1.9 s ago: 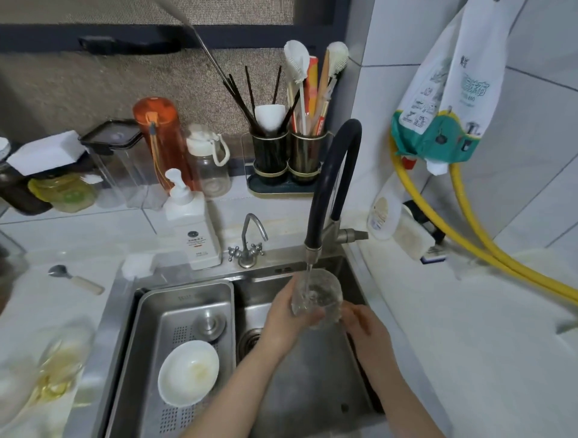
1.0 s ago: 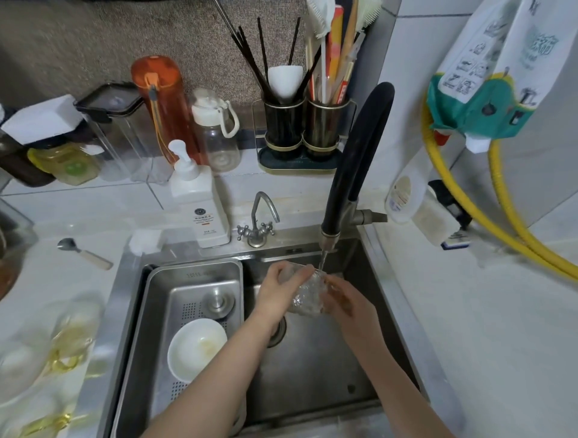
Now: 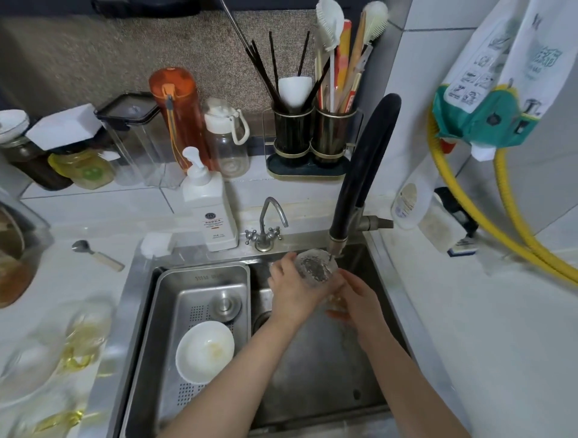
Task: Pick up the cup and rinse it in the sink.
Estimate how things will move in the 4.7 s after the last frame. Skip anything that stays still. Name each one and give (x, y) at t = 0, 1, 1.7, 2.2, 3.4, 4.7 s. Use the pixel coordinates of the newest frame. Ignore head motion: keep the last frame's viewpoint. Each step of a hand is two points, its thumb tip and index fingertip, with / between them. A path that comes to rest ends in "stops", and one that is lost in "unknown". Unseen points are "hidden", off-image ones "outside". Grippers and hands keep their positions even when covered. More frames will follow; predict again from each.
clear glass cup with yellow handle: (317, 274) (309, 289) (313, 277) (310, 281) (319, 278) (311, 283)
left hand: (343, 279)/(296, 251) (289, 256)/(301, 253) (310, 261)/(303, 245) (306, 256)/(298, 253) (303, 257)/(306, 260) (306, 262)/(299, 247)
right hand: (336, 275)/(333, 268) (310, 280)/(298, 280) (321, 263)/(305, 266) (309, 278)/(299, 275) (304, 278)/(300, 284) (311, 265)/(300, 275)

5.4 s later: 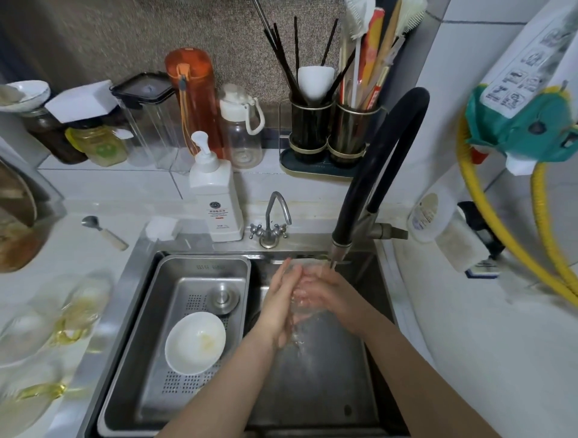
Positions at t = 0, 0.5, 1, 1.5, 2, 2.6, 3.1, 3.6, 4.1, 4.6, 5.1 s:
clear glass cup with yellow handle: (310, 287) (311, 292) (320, 295) (317, 295) (308, 297) (312, 288) (324, 294) (314, 290) (307, 279) (320, 299) (318, 297)
left hand: (304, 266)/(299, 259) (294, 263)/(303, 271) (302, 266)/(316, 282) (300, 266)/(313, 284) (292, 265)/(307, 288) (323, 298)/(298, 254) (331, 278)/(324, 256) (319, 289)/(310, 263) (308, 296)/(300, 282) (290, 292)/(285, 304) (288, 291)/(292, 289)
right hand: (299, 283)/(287, 279) (290, 315)/(280, 291) (294, 314)/(287, 287) (297, 323)/(294, 310) (307, 324)/(303, 314) (330, 265)/(313, 275) (332, 278)/(320, 276) (319, 272)/(310, 274) (308, 265)/(298, 267) (319, 309)/(323, 280) (309, 317)/(316, 278)

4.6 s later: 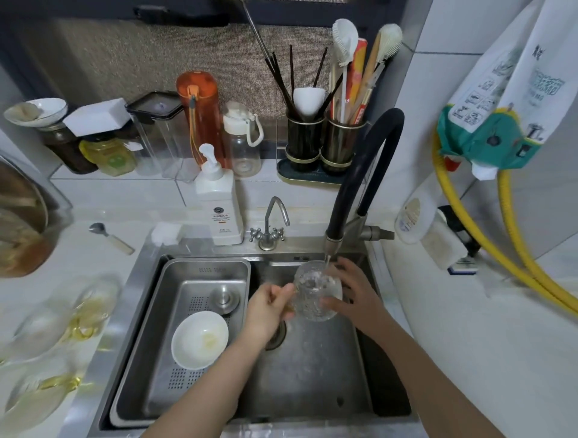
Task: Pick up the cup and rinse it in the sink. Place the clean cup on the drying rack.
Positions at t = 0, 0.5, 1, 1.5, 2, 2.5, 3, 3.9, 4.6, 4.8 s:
clear glass cup with yellow handle: (316, 291) (314, 289) (327, 285) (330, 279) (325, 278) (324, 308) (312, 351) (311, 345) (118, 390) outside
left hand: (289, 286)/(285, 296) (287, 284)/(291, 282) (304, 285)/(301, 283) (310, 282)/(305, 282) (306, 281)/(301, 281) (294, 301)/(290, 302) (296, 348)/(298, 329) (278, 336)/(294, 341) (56, 422)/(54, 388) outside
right hand: (315, 298)/(318, 273) (307, 305)/(313, 271) (319, 297)/(325, 265) (354, 251)/(369, 234) (358, 249)/(368, 235) (317, 327)/(324, 293) (301, 362)/(330, 332) (298, 355)/(319, 339) (95, 419)/(128, 356) outside

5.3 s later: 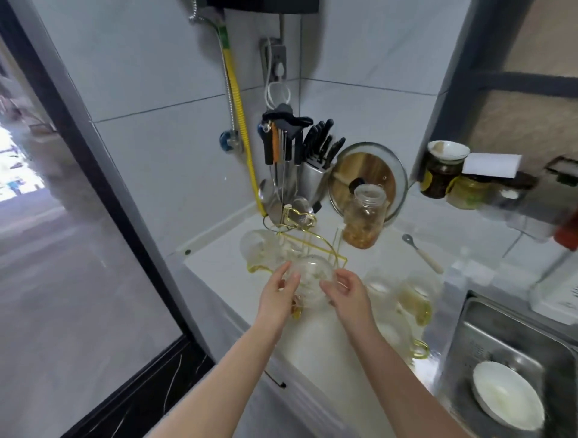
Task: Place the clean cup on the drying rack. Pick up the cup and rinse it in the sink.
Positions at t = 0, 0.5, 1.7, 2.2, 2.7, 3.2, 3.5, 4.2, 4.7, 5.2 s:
clear glass cup with yellow handle: (312, 280) (315, 269) (316, 274) (316, 274) (316, 274) (316, 274) (316, 274) hidden hidden hidden
clear glass cup with yellow handle: (390, 336) (390, 336) hidden (388, 340) (396, 331) (517, 360) outside outside outside outside
left hand: (300, 270)/(292, 261) (298, 261)/(295, 258) (340, 301)/(338, 289) (404, 353)/(387, 305) (417, 348)/(395, 304) (554, 386)/(526, 332) outside outside outside outside
right hand: (320, 280)/(330, 270) (324, 264)/(332, 258) (369, 300)/(372, 287) (419, 346)/(418, 334) (426, 339)/(422, 332) (567, 386)/(567, 373) outside outside outside outside

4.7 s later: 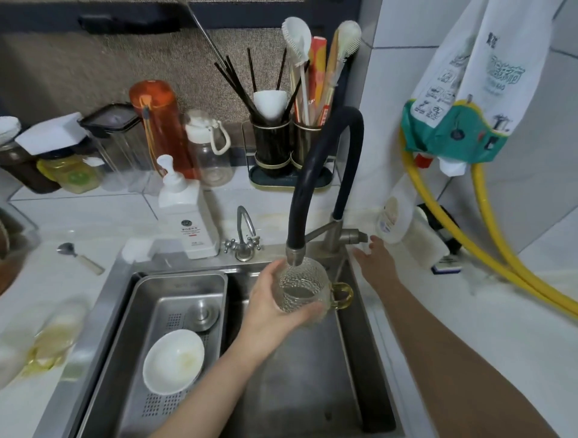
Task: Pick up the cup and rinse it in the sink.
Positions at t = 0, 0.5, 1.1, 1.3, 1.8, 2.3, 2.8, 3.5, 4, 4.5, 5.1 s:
clear glass cup with yellow handle: (303, 288) (303, 275) (294, 285) (290, 293) (287, 309) (279, 311) (284, 306) (267, 303) (277, 308) (274, 295) (275, 292)
left hand: (324, 310)/(293, 262) (327, 294)/(297, 247) (314, 304)/(286, 258) (308, 313)/(286, 269) (297, 328)/(283, 281) (288, 311)/(275, 277) (288, 293)/(274, 285) (251, 275)/(256, 275) (276, 280)/(262, 271) (262, 267)/(271, 270) (292, 314)/(278, 266)
right hand: (354, 248)/(371, 238) (364, 239)/(359, 244) (335, 266)/(327, 264) (320, 299)/(314, 291) (315, 320)/(313, 312) (309, 311)/(305, 307) (315, 303)/(310, 305) (265, 288)/(285, 266) (285, 281)/(287, 270) (275, 292)/(271, 288) (277, 277)/(268, 276)

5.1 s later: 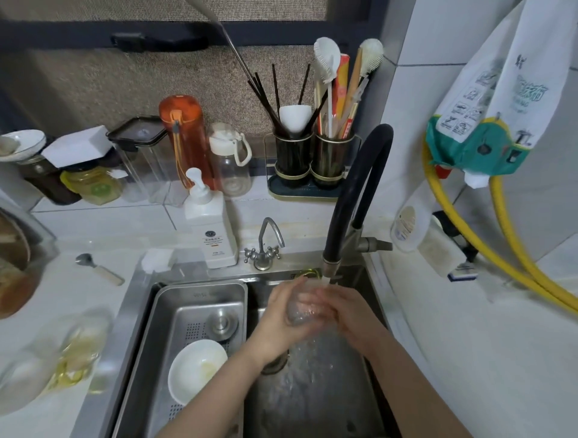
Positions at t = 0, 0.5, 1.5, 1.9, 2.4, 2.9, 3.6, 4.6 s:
clear glass cup with yellow handle: (308, 303) (304, 303) (303, 302) (304, 308) (301, 306) (309, 309) (306, 309) (304, 314)
left hand: (326, 324)/(308, 277) (305, 289)/(290, 272) (303, 295)/(283, 280) (313, 305)/(293, 284) (293, 287)/(290, 289) (301, 291)/(301, 289) (292, 287)/(295, 288) (283, 287)/(290, 299)
right hand: (312, 288)/(301, 287) (308, 296)/(294, 294) (306, 293)/(297, 296) (308, 295)/(298, 300) (292, 318)/(282, 316) (290, 319)/(293, 331) (293, 313)/(290, 327) (288, 340)/(281, 327)

